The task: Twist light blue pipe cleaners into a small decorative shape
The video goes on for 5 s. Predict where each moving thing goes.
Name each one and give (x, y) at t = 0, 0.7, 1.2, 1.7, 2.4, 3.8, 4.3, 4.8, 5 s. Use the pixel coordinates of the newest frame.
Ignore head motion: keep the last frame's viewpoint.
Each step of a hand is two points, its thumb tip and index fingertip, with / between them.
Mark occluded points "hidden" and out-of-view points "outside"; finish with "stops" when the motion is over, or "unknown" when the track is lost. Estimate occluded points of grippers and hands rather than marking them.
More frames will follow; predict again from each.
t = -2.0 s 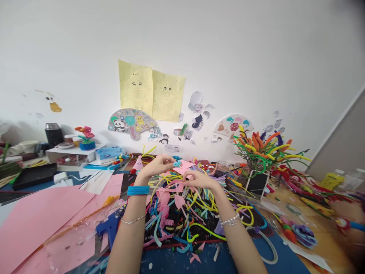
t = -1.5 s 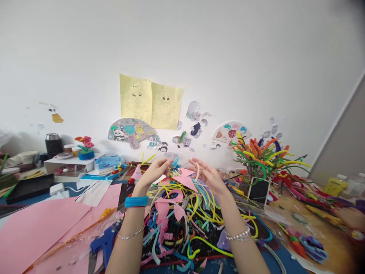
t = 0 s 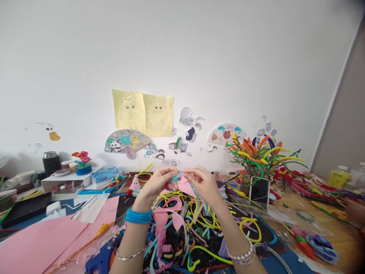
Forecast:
light blue twisted pipe cleaner shape: (176, 178) (179, 184) (177, 185) (181, 175) (183, 181) (184, 174) (187, 177) stops
long pale pink pipe cleaner: (197, 204) (206, 211) (203, 213) (201, 206) (204, 215) (206, 216) (205, 212) stops
left hand: (181, 172)/(180, 174) (185, 179)/(185, 179) (184, 178)/(180, 175) (184, 179)/(185, 174) (181, 187)/(182, 186) (185, 176)/(185, 171) (187, 177)/(186, 178) (187, 177)/(187, 177) (183, 175)/(185, 174)
right hand: (186, 175)/(183, 174) (185, 179)/(184, 182) (184, 182)/(181, 184) (190, 175)/(188, 177) (196, 184)/(193, 184) (191, 171)/(189, 177) (190, 176)/(186, 178) (189, 177)/(188, 179) (189, 177)/(189, 179)

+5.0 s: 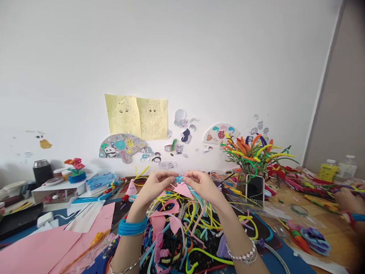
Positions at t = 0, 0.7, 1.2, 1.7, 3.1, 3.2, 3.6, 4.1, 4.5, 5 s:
light blue twisted pipe cleaner shape: (180, 180) (180, 180) (180, 175) (177, 174) (176, 171) (177, 171) (176, 174) (173, 170) (178, 172) (171, 170)
long pale pink pipe cleaner: (202, 212) (204, 211) (211, 211) (206, 210) (185, 203) (181, 206) (171, 220) (209, 218) stops
left hand: (177, 178)/(180, 176) (179, 180)/(180, 180) (178, 178)/(178, 174) (176, 178)/(177, 171) (175, 170)/(176, 169) (175, 170)/(176, 169) (177, 174)/(179, 166) (173, 171)/(172, 168) (174, 174)/(179, 171) (170, 170)/(170, 166)
right hand: (183, 179)/(184, 181) (184, 180)/(183, 182) (190, 173)/(187, 174) (186, 176)/(184, 175) (183, 173)/(181, 173) (181, 173)/(180, 172) (181, 172)/(180, 172) (175, 177)/(175, 178) (179, 174)/(179, 177) (180, 174)/(179, 177)

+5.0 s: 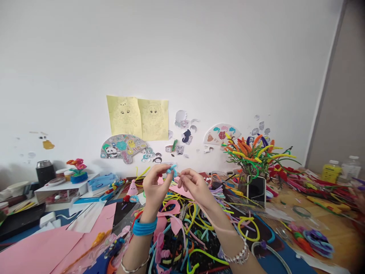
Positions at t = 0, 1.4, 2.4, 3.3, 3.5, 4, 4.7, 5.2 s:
light blue twisted pipe cleaner shape: (172, 170) (182, 175) (180, 175) (179, 174) (176, 179) (180, 227) outside outside
long pale pink pipe cleaner: (212, 221) (203, 217) (198, 223) (192, 236) (190, 238) outside outside outside
left hand: (171, 171)/(171, 167) (176, 177)/(180, 177) (175, 177)/(180, 179) (177, 172)/(179, 173) (177, 179)/(175, 178) (181, 233)/(173, 230) outside outside
right hand: (181, 174)/(180, 177) (191, 173)/(186, 172) (186, 176)/(184, 175) (188, 182)/(181, 182) (188, 188)/(178, 184) (202, 238)/(187, 231) outside outside

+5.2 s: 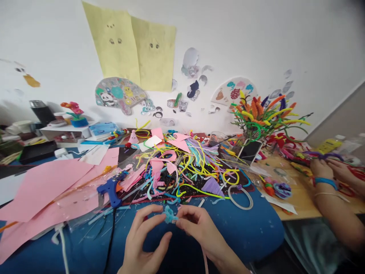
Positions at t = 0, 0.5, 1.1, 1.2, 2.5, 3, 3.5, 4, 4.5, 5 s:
light blue twisted pipe cleaner shape: (170, 215) (170, 206) (175, 189) (175, 189) (173, 188) (172, 190) (175, 192) (175, 192) (176, 190) (178, 189)
long pale pink pipe cleaner: (204, 257) (196, 231) (184, 198) (185, 198) hidden hidden (182, 199) (184, 204) (198, 209) (199, 207)
left hand: (163, 229)/(166, 218) (169, 210)/(172, 200) (170, 195)/(175, 191) (171, 195)/(176, 192) (169, 199)/(172, 193) (170, 195)/(171, 197) (170, 201)/(174, 196) (172, 196)/(176, 188) (172, 192)/(171, 180) (175, 191)/(177, 183)
right hand: (172, 222)/(176, 223) (175, 205)/(178, 209) (188, 193)/(182, 188) (190, 193)/(183, 188) (195, 186)/(192, 207) (184, 197)/(179, 197) (186, 197)/(179, 194) (187, 196)/(179, 194) (181, 191)/(183, 197) (183, 190)/(187, 195)

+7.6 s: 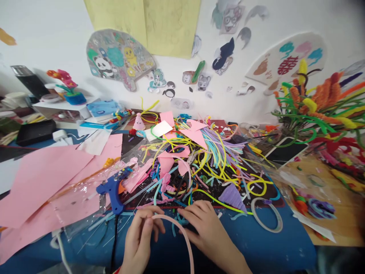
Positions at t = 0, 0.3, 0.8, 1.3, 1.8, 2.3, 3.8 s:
light blue twisted pipe cleaner shape: (181, 218) (176, 222) outside (61, 242) (58, 245) outside outside
long pale pink pipe cleaner: (182, 231) (168, 238) outside outside outside outside hidden
blue hot glue gun: (112, 189) (112, 189) (112, 189) (114, 185) (168, 190) (169, 221) (180, 253)
left hand: (149, 219)/(156, 221) (136, 220)/(142, 225) (65, 241)/(67, 266) (51, 224)/(48, 234) (47, 228)/(44, 236) outside outside
right hand: (181, 224)/(177, 213) (182, 225)/(177, 226) (112, 245)/(99, 249) (118, 208)/(120, 188) (166, 201)/(151, 198) (136, 244)/(142, 228) outside/(149, 252)

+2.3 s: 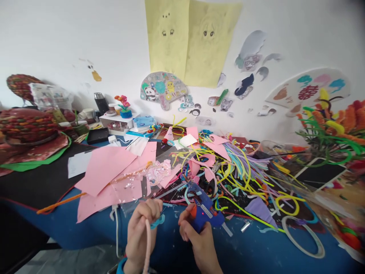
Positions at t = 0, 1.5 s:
light blue twisted pipe cleaner shape: (157, 221) (184, 240)
long pale pink pipe cleaner: (148, 244) (160, 273)
blue hot glue gun: (204, 211) (216, 236)
left hand: (143, 216)/(149, 227) (147, 247)/(159, 253)
right hand: (183, 218)/(184, 210) (185, 236)/(193, 226)

